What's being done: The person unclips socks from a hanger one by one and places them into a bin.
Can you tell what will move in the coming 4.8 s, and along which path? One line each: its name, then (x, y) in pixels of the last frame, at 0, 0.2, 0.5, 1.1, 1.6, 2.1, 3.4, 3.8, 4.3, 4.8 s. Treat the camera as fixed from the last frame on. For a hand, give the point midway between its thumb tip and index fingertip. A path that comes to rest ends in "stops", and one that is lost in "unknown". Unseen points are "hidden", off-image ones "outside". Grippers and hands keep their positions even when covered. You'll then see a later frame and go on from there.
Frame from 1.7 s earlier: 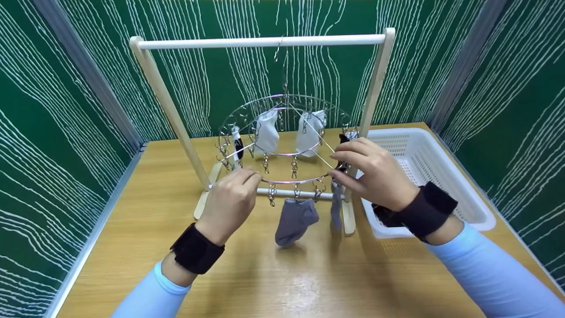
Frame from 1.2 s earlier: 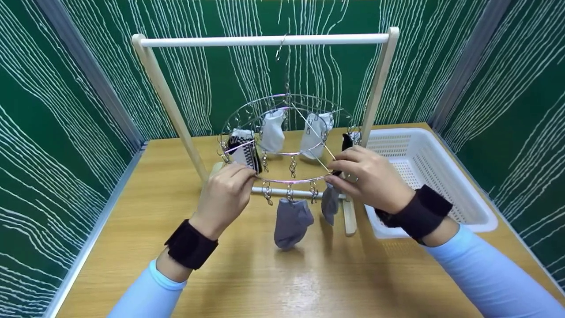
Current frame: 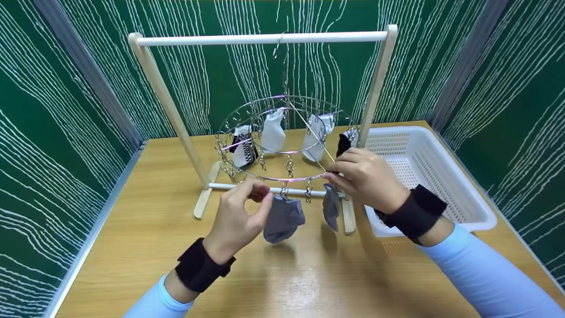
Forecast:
gray sock: (283, 219) (283, 219) (283, 219) (283, 219) (283, 219) (283, 219) (283, 219) (283, 219) (293, 225) (294, 231)
left hand: (281, 192) (289, 196) (296, 196) (301, 194) (304, 198) stops
right hand: (336, 173) (336, 173) (335, 173) (336, 174) (335, 174) (338, 175) (326, 215) (317, 226) (304, 227) (310, 234)

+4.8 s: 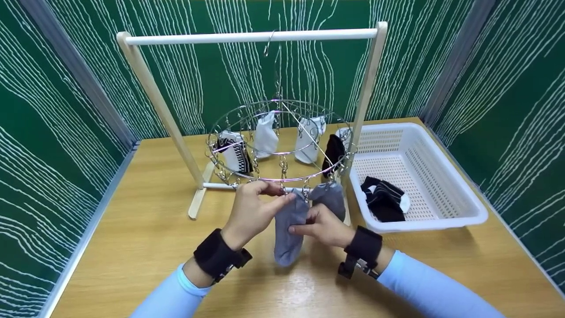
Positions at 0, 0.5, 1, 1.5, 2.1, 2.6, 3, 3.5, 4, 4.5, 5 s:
gray sock: (290, 228) (290, 228) (294, 228) (306, 246) (332, 229) (362, 200) (384, 176) (383, 165) (377, 175) (380, 193) (379, 197)
right hand: (306, 231) (303, 228) (309, 232) (319, 242) (343, 225) (375, 195) (395, 167) (394, 156) (386, 167) (385, 181) (392, 189)

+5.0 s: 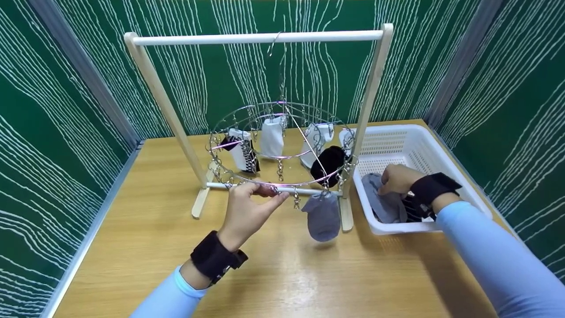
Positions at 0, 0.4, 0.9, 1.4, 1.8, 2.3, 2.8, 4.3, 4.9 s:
left hand: (295, 191) (294, 190) (292, 188) (286, 188) (282, 188) (273, 193) (260, 198) (305, 193) (306, 197)
right hand: (395, 191) (390, 177) (382, 169) (372, 160) (355, 162) (353, 163) (350, 166) (342, 171) (342, 173)

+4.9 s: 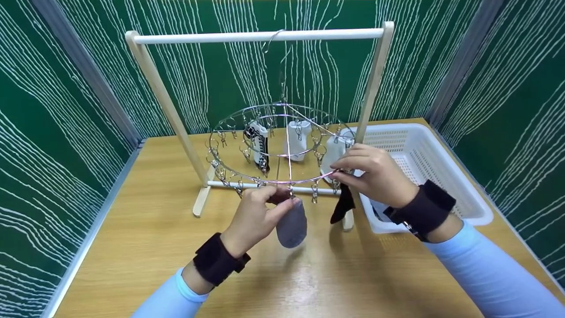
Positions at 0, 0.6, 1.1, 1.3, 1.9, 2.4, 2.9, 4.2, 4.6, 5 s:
gray sock: (291, 224) (291, 224) (291, 224) (291, 224) (292, 220) (292, 225) (296, 226) (306, 242) (314, 239) (332, 224)
left hand: (307, 196) (306, 194) (305, 193) (305, 193) (303, 192) (303, 192) (299, 193) stops
right hand: (342, 172) (349, 174) (334, 213) (325, 216) (309, 223) (307, 228) (308, 229) (316, 236) (331, 235) (350, 222)

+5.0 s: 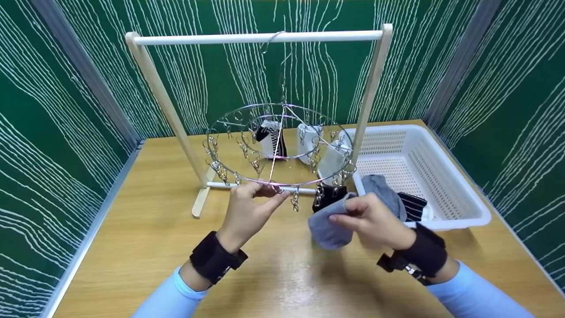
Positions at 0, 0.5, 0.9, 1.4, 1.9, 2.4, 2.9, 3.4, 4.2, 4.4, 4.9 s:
gray sock: (331, 225) (357, 202) (375, 180) (388, 166) (385, 169) (382, 186) (382, 193) (384, 189) (384, 206) stops
right hand: (348, 223) (368, 194) (387, 175) (403, 162) (395, 163) (393, 176) (397, 190) (397, 183) (369, 162) (366, 157) (358, 159)

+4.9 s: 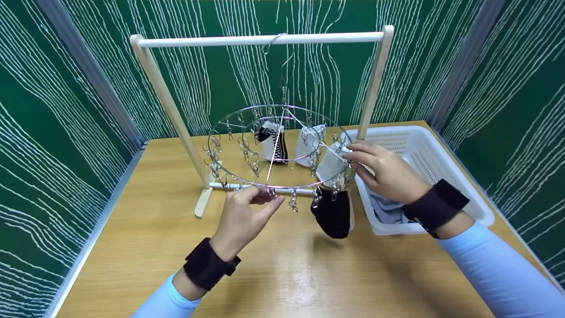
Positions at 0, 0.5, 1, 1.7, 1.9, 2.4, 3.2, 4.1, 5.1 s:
left hand: (291, 196) (279, 199) (296, 186) (282, 184) (275, 180) (262, 174) (284, 195) (302, 196) (305, 193)
right hand: (359, 160) (356, 164) (355, 166) (350, 171) (345, 173) (336, 176) (325, 179) (328, 179) (344, 176)

